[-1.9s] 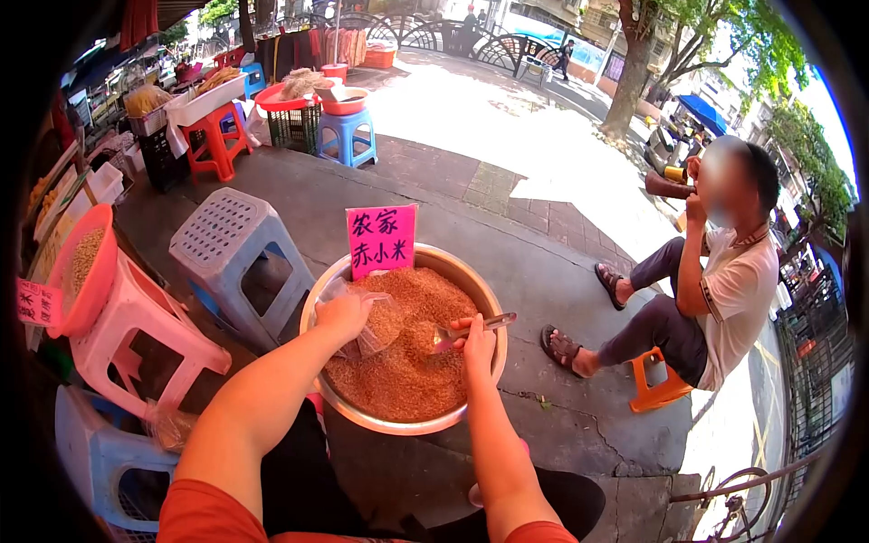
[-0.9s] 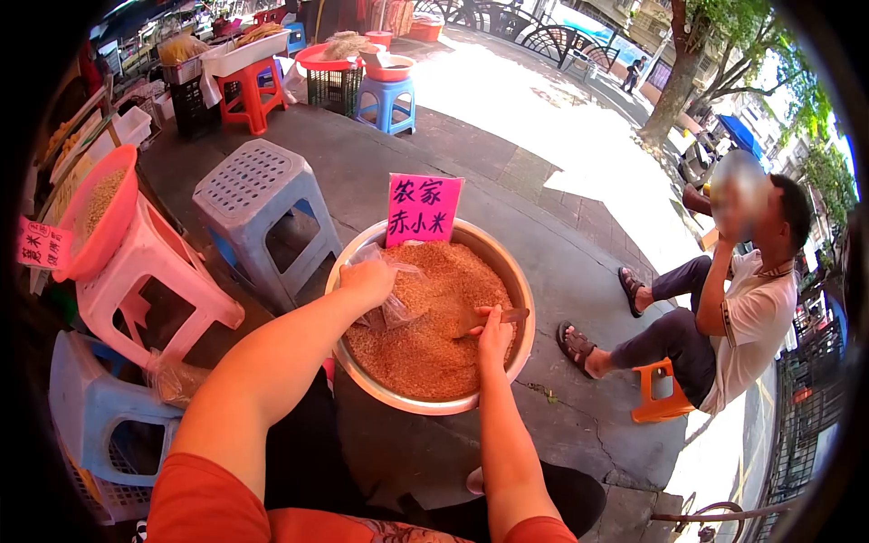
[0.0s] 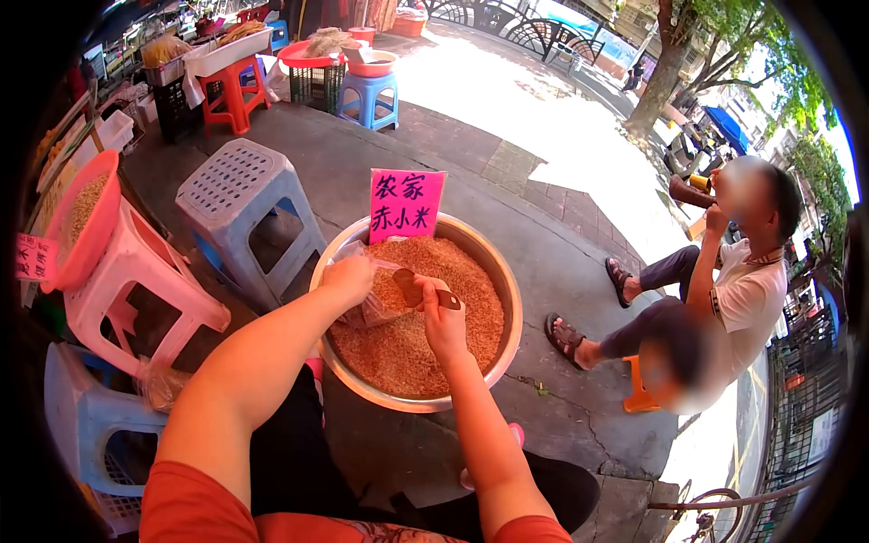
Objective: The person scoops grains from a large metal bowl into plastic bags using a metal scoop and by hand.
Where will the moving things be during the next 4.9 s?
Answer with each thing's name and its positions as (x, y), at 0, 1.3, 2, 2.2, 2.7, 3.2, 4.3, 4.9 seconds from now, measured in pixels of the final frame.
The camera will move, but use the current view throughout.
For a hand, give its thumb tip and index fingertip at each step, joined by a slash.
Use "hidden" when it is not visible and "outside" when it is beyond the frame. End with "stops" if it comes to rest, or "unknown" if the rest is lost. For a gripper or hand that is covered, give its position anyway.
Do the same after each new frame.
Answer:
metal scoop: (420, 288) (440, 278) (405, 287) (413, 289) (464, 305) (442, 271) (456, 270) (485, 289)
clear plastic bag of grains: (377, 296) (379, 292) (365, 281) (367, 280) (377, 288) stops
left hand: (375, 265)/(365, 272) (378, 262)/(367, 271) (357, 246)/(351, 258) (361, 251)/(353, 262) (373, 261)/(363, 266) (384, 256)/(370, 264) (386, 254)/(371, 263) (382, 261)/(366, 265)
right hand: (427, 284)/(419, 284) (445, 269)/(442, 268) (399, 272)/(405, 277) (402, 265)/(408, 272) (459, 294)/(459, 300) (442, 258)/(438, 259) (457, 259)/(459, 258) (485, 275)/(473, 281)

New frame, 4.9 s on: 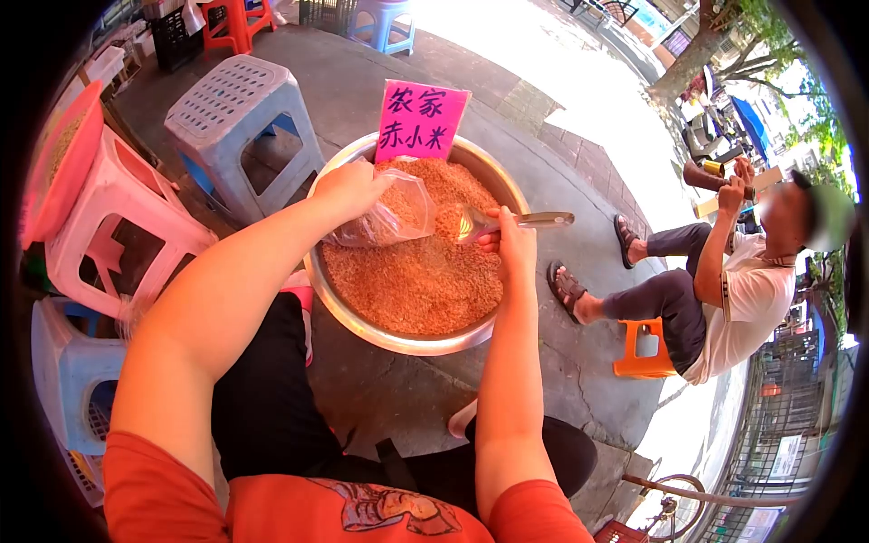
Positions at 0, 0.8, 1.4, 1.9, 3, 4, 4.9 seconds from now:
metal scoop: (502, 224) (487, 244) (496, 200) (497, 238) (501, 218) (463, 219) (487, 215)
left hand: (390, 180)/(370, 184) (397, 183)/(370, 183) (398, 178)/(373, 180) (405, 187)/(380, 179) (409, 191)/(383, 181) (429, 211)/(389, 155) (388, 203)/(390, 180)
right hand: (505, 208)/(490, 214) (482, 230)/(471, 239) (499, 190)/(498, 188) (503, 222)/(487, 229) (504, 203)/(487, 207) (466, 209)/(467, 215) (491, 200)/(494, 209)

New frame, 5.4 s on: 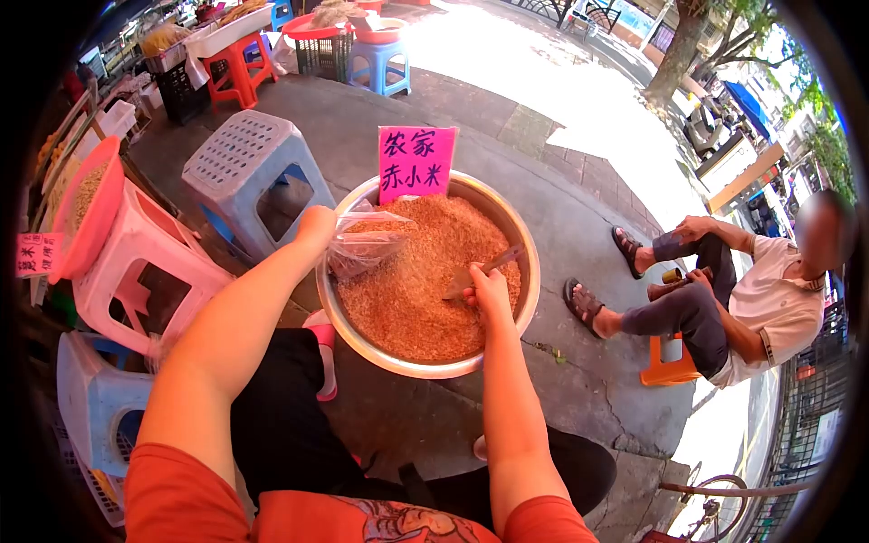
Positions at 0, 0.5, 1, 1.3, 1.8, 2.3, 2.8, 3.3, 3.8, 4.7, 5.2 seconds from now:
metal scoop: (479, 276) (439, 240) (436, 196) (478, 260) (494, 274) (478, 246) (489, 280) (480, 245) (484, 276) (487, 278) (512, 261)
clear plastic bag of grains: (367, 239) (379, 245) (381, 222) (403, 237) (413, 254) (412, 248) (404, 243) stops
left hand: (331, 217)/(333, 224) (373, 216)/(360, 231) (369, 183)/(360, 205) (393, 207)/(388, 226) (422, 234)/(419, 253) (409, 221)/(408, 241) (399, 206)/(396, 220) (413, 248)/(404, 244) (401, 253)/(396, 244) (406, 242)/(396, 249) (402, 316)/(387, 295)
right hand: (474, 264)/(471, 268) (433, 242)/(434, 253) (427, 198)/(429, 214) (481, 242)/(483, 251) (505, 261)/(489, 268) (496, 232)/(487, 236) (491, 266)/(489, 281) (494, 231)/(489, 235) (483, 267)/(480, 279) (485, 267)/(487, 280) (525, 244)/(508, 256)

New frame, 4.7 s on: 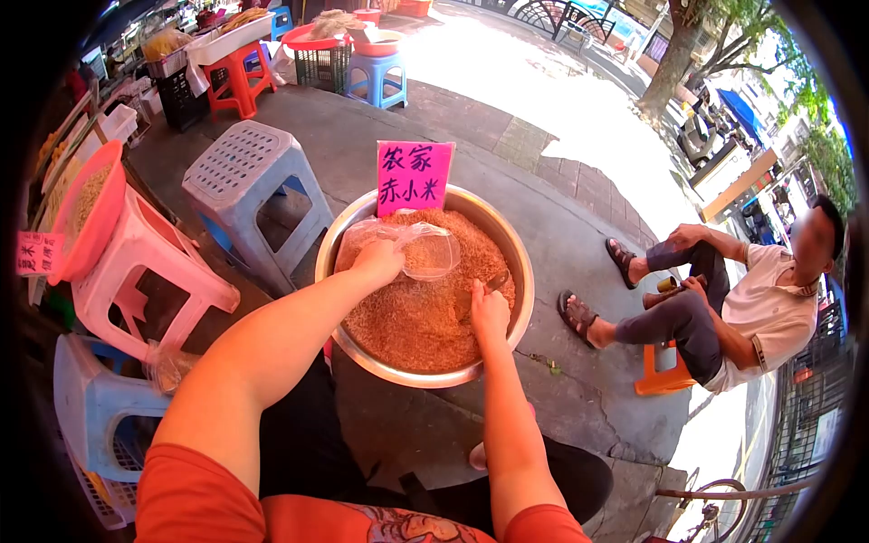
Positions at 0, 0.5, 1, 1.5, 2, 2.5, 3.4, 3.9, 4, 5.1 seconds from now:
metal scoop: (482, 291) (507, 274) (489, 288) (486, 257) (488, 295) (459, 263) (468, 285) (511, 256) (490, 256) (482, 254)
clear plastic bag of grains: (402, 250) (398, 255) (398, 255) (399, 253) (397, 256) (392, 256) (398, 233) (401, 243) stops
left hand: (403, 255)/(394, 262) (399, 328)/(385, 306) (444, 286)/(442, 278) (424, 270)/(401, 263) (405, 272)/(407, 268) (413, 268)/(415, 266) (404, 214)/(404, 222) (420, 252)/(417, 249) (420, 255)/(417, 249) (417, 261)/(415, 253)
right hand: (480, 280)/(482, 293) (520, 257)/(503, 269) (488, 274)/(493, 285) (490, 244)/(484, 253) (491, 281)/(489, 292) (466, 250)/(469, 255) (473, 276)/(467, 283) (526, 245)/(507, 249) (507, 244)/(494, 247) (488, 245)/(486, 243)

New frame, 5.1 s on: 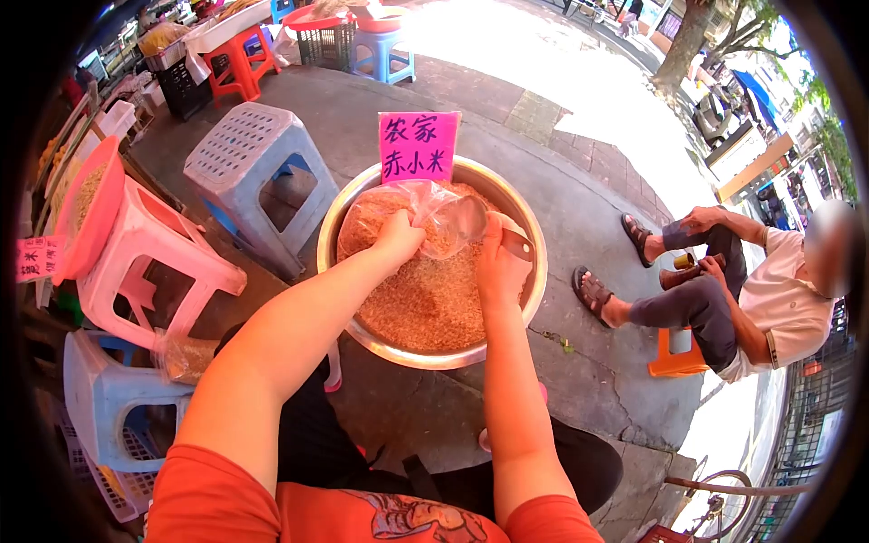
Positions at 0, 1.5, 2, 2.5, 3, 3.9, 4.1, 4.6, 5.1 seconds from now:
metal scoop: (489, 228) (491, 267) (490, 234) (486, 267) (495, 233) (481, 262) (494, 260) (530, 227) (504, 238)
left hand: (422, 236)/(420, 228) (417, 227)/(415, 227) (417, 233)/(417, 230) (416, 227)/(415, 228) (418, 234)/(420, 232) (386, 179)/(389, 185) (419, 200)/(415, 200) (420, 239)/(410, 222) (416, 234)/(413, 227)
right hand: (495, 218)/(493, 216) (500, 254)/(486, 265) (502, 222)/(493, 229) (485, 254)/(483, 265) (507, 217)/(495, 226) (480, 249)/(477, 259) (505, 247)/(488, 254) (548, 215)/(524, 217) (506, 226)/(505, 233)

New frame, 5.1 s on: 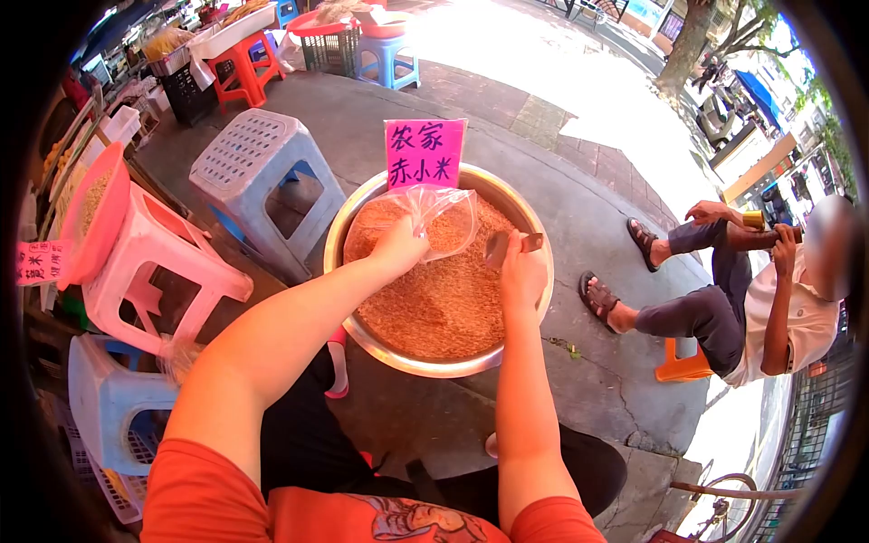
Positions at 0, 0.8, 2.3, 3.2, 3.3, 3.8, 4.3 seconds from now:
metal scoop: (511, 246) (495, 237) (513, 255) (487, 236) (516, 234) (499, 272) (485, 236)
left hand: (423, 242)/(420, 235) (431, 251)/(425, 246) (427, 235)/(419, 240) (426, 228)/(421, 237) stops
right hand: (513, 234)/(512, 241) (500, 224)/(496, 230) (515, 239)/(519, 252) (490, 226)/(493, 228) (522, 223)/(521, 225) (500, 260)/(493, 273) (489, 225)/(490, 226)

